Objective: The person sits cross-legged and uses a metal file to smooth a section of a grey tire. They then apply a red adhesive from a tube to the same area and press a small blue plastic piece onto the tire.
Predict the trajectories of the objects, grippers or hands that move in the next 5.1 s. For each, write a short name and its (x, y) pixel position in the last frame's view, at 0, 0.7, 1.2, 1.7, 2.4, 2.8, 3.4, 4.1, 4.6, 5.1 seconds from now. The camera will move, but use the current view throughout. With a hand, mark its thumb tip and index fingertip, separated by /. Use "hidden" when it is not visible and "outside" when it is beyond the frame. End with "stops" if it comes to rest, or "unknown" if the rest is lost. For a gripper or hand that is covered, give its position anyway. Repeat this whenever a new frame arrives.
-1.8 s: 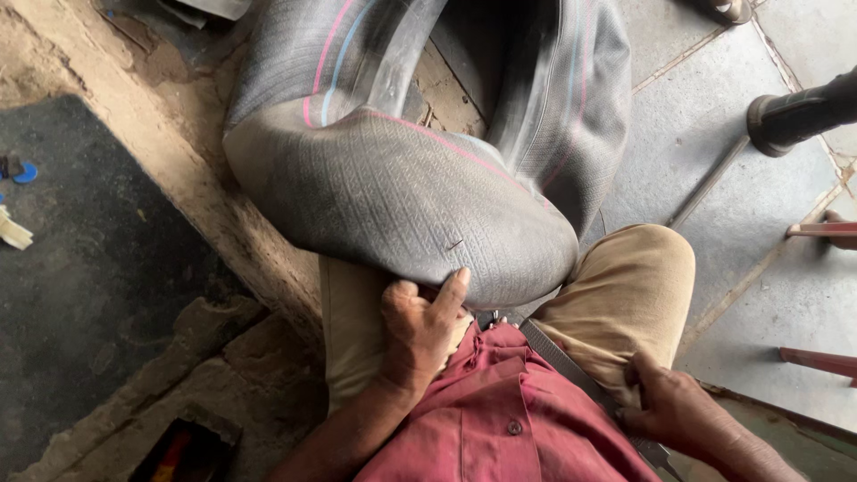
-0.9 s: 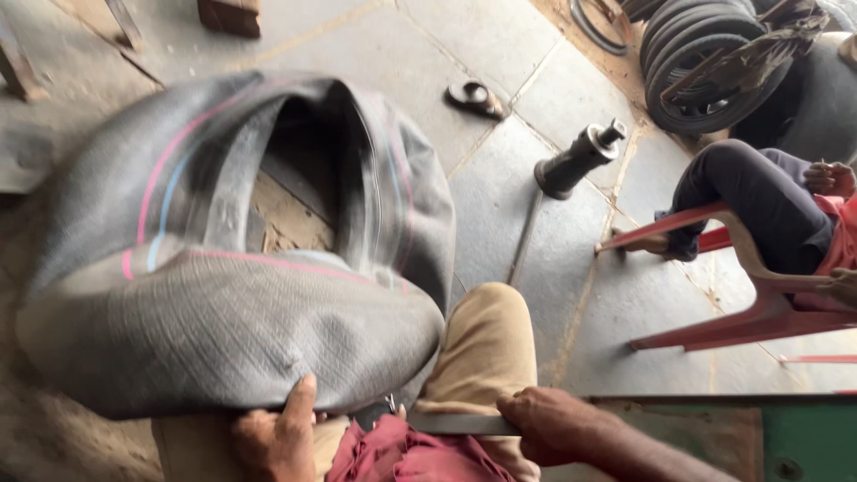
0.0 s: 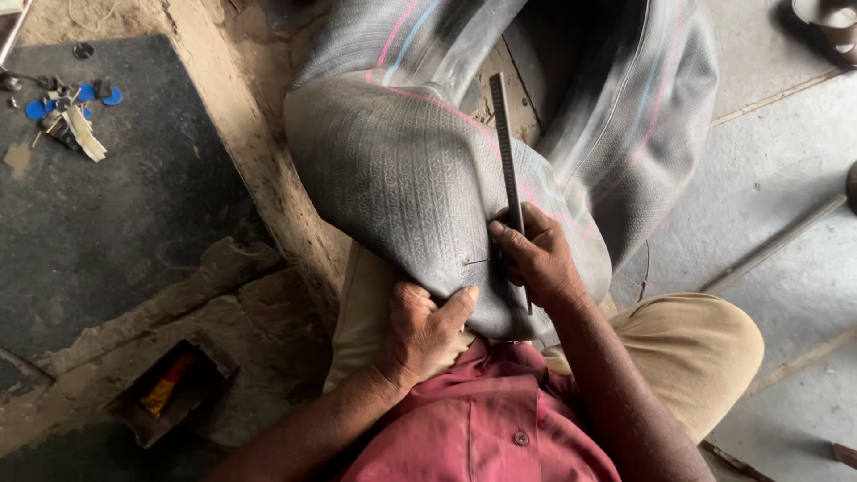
grey rubber inner tube: (462, 147) (424, 140) (451, 162) (427, 169) (439, 173) (468, 175) (460, 171) stops
flat metal file: (512, 187) (536, 183) (852, 354) (584, 177) (565, 177) (189, 280) (533, 264) (526, 329) (495, 280) (482, 242)
left hand: (474, 298)/(459, 331) (467, 284)/(456, 310) (478, 275)/(462, 299) (465, 285)/(452, 302) (468, 293)/(469, 307) (485, 315)/(476, 339) (472, 285)/(480, 275) (470, 310)/(479, 292) (466, 295)/(470, 283) (474, 284)/(470, 298)
right hand: (506, 233)/(505, 233) (520, 236)/(517, 224) outside/(845, 256) (526, 272)/(528, 247) (508, 267)/(528, 271) (292, 375)/(297, 328) (560, 360)/(571, 296) (543, 374)/(545, 314) (530, 351)/(531, 293) (526, 336)/(528, 286)

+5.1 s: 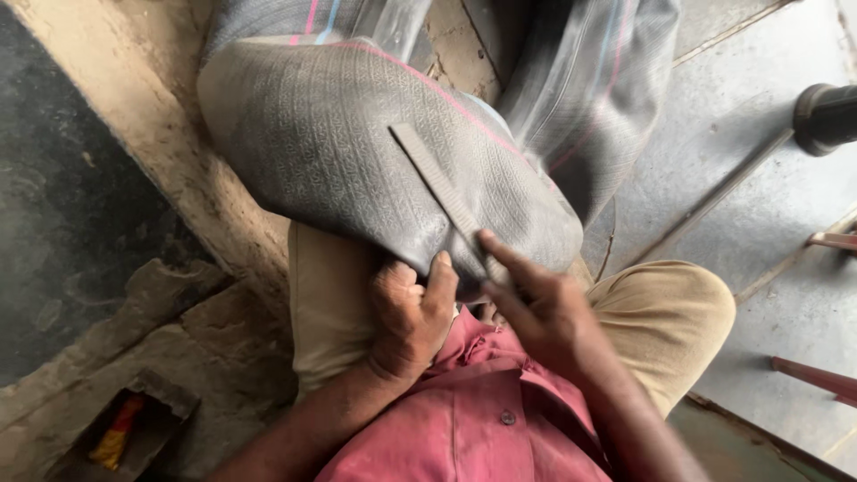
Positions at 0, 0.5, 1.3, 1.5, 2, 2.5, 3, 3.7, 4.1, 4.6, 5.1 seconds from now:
grey rubber inner tube: (422, 123) (419, 120) (423, 122) (422, 122) (425, 128) (422, 120) (416, 119) (423, 121) (429, 122) (400, 121) (412, 142)
flat metal file: (453, 208) (484, 241) (473, 228) (492, 278) (460, 233) (460, 199) (484, 249) (445, 207) (455, 211) (445, 202) (499, 267)
left hand: (448, 258)/(445, 273) (439, 265)/(442, 251) (437, 290)/(437, 259) (433, 283)/(442, 267) (446, 274)/(447, 267) (454, 274)/(455, 263) (436, 265)/(431, 271) (439, 278)/(444, 263) (444, 281)/(449, 269) (435, 266)/(427, 278) (438, 276)/(432, 286)
right hand: (509, 308)/(507, 252) (526, 320)/(515, 263) (520, 328)/(512, 268) (515, 339)/(509, 279) (510, 324)/(504, 267) (506, 305)/(504, 250) (517, 329)/(502, 262) (501, 303)/(499, 244) (507, 304)/(500, 248) (499, 296)/(493, 241) (533, 343)/(525, 286)

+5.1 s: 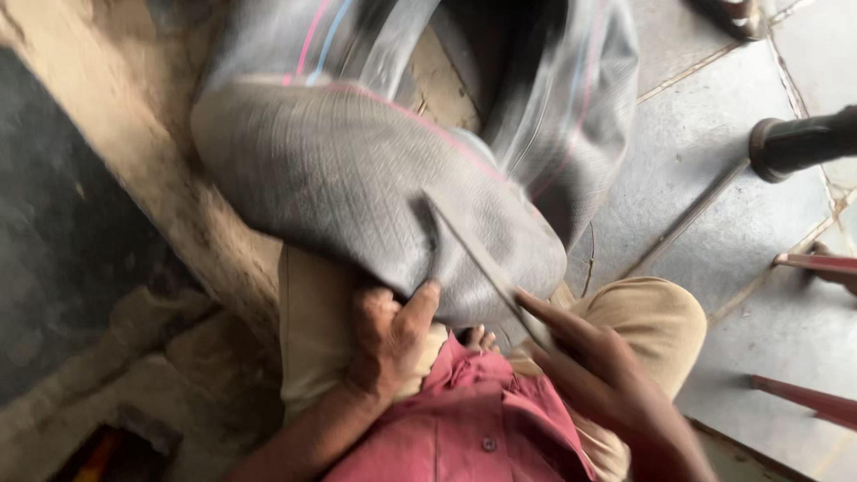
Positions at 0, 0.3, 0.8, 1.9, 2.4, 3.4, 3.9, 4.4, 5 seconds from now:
grey rubber inner tube: (408, 154) (415, 146) (417, 131) (423, 135) (411, 143) (416, 133) (414, 138) (420, 130) (419, 144)
flat metal file: (491, 272) (444, 222) (465, 228) (483, 263) (465, 249) (472, 230) (495, 266) (506, 297) (452, 245)
left hand: (432, 283)/(426, 293) (441, 286)/(425, 312) (430, 285)/(432, 257) (441, 280)/(446, 266) (446, 288)/(449, 267) (434, 275)/(439, 259) (437, 268)/(441, 256) (426, 272)/(437, 268) (447, 275)/(441, 292)
right hand: (525, 346)/(517, 290) (493, 320)/(488, 266) (506, 315)/(502, 260) (519, 353)/(515, 286) (502, 332)/(500, 276) (516, 325)/(508, 267) (530, 350)/(517, 281) (523, 346)/(510, 286) (489, 332)/(485, 271)

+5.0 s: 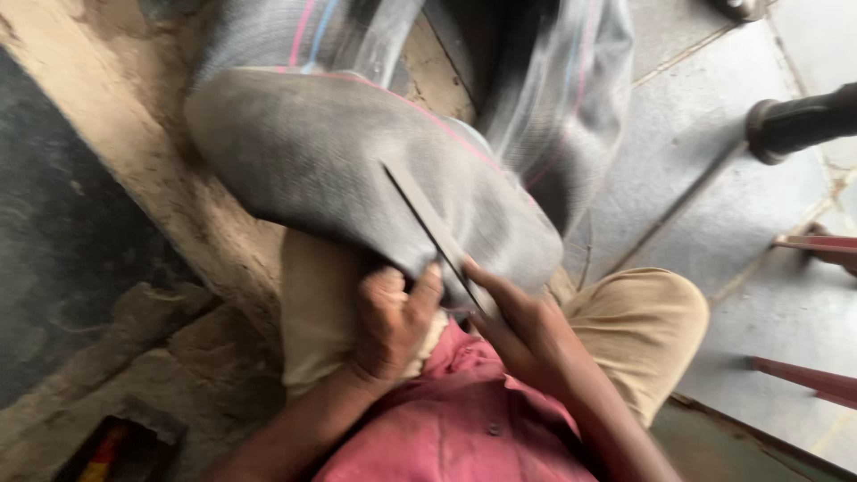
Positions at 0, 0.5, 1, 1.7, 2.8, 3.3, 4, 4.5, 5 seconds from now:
grey rubber inner tube: (408, 141) (396, 166) (402, 136) (398, 133) (379, 129) (400, 137) (413, 130) (407, 135) (412, 125)
flat metal file: (442, 241) (417, 252) (454, 237) (448, 259) (440, 243) (472, 281) (427, 214) (490, 245) (445, 207)
left hand: (438, 270)/(432, 288) (389, 301)/(392, 297) (423, 283)/(422, 277) (431, 271)/(424, 291) (412, 260)/(400, 277) (405, 275)/(394, 278) (427, 262)/(413, 282) (429, 252)/(421, 245) (428, 258)/(425, 260)
right hand: (480, 325)/(475, 266) (462, 335)/(449, 277) (490, 323)/(485, 269) (485, 349)/(478, 282) (489, 321)/(475, 267) (495, 350)/(483, 280) (487, 297)/(476, 246) (536, 342)/(532, 277) (496, 305)/(492, 253)

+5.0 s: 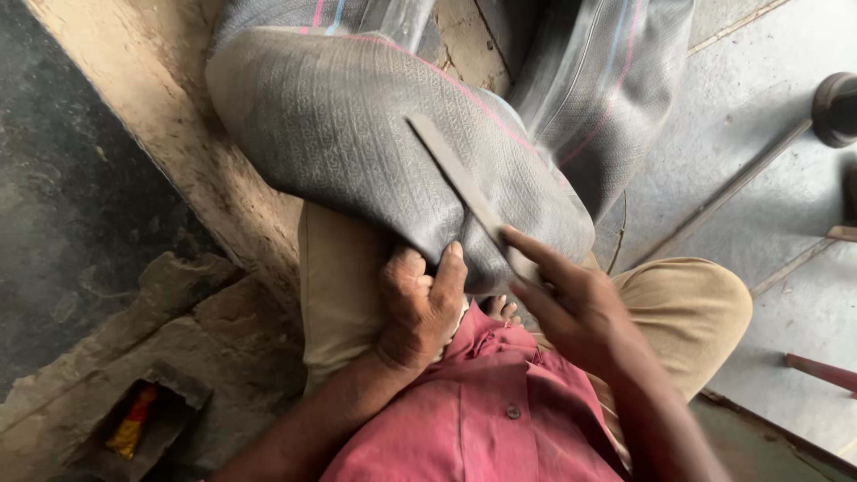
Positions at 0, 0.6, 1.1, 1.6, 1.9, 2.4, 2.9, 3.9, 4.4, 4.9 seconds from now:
grey rubber inner tube: (439, 118) (437, 111) (430, 110) (432, 119) (432, 112) (431, 113) (417, 122) (424, 125) (419, 130) (438, 118)
flat metal file: (473, 201) (533, 281) (511, 278) (495, 248) (524, 268) (512, 265) (480, 235) (462, 206) (490, 239) (528, 270)
left hand: (455, 255)/(453, 257) (446, 268)/(457, 259) (450, 258)/(446, 271) (448, 250)/(443, 244) (444, 269)/(452, 259) (442, 265)/(451, 251) (443, 258)/(448, 247) (444, 269)/(442, 262) (441, 260)/(433, 247) (447, 256)/(451, 247)
right hand: (525, 303)/(522, 248) (548, 341)/(539, 279) (548, 355)/(536, 296) (543, 340)/(531, 276) (556, 352)/(545, 286) (554, 349)/(540, 289) (535, 317)/(515, 254) (516, 300)/(511, 244) (534, 316)/(523, 255) (572, 357)/(553, 288)

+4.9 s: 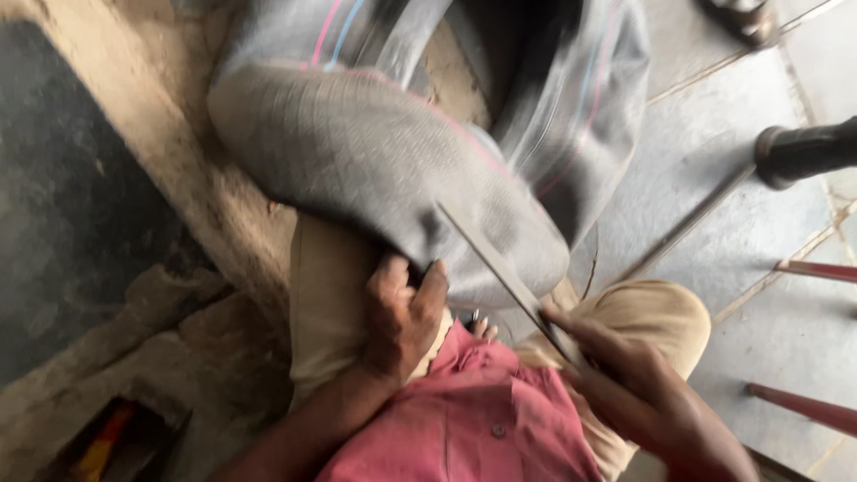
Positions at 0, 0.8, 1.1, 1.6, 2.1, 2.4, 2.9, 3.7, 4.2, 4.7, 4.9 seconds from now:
grey rubber inner tube: (422, 145) (423, 147) (423, 154) (417, 155) (412, 161) (417, 167) (423, 153) (419, 147) (416, 152) stops
flat metal file: (509, 281) (485, 252) (442, 230) (446, 224) (466, 257) (435, 236) (455, 218) (450, 218) (447, 221) (477, 239) (490, 287)
left hand: (433, 271)/(437, 263) (434, 273)/(434, 266) (432, 282)/(432, 276) (437, 280)/(431, 285) (413, 296)/(400, 304) (426, 302)/(409, 326) (445, 283)/(436, 300) (444, 278)/(423, 309) (438, 281)/(432, 300) (439, 286)/(430, 296) (437, 285)/(437, 286)
right hand: (552, 360)/(532, 297) (525, 324)/(517, 262) (505, 320)/(495, 270) (498, 312)/(485, 257) (511, 331)/(491, 275) (487, 314)/(474, 266) (512, 311)/(501, 257) (502, 307)/(494, 253) (505, 316)/(495, 265) (523, 323)/(512, 269) (520, 355)/(508, 295)

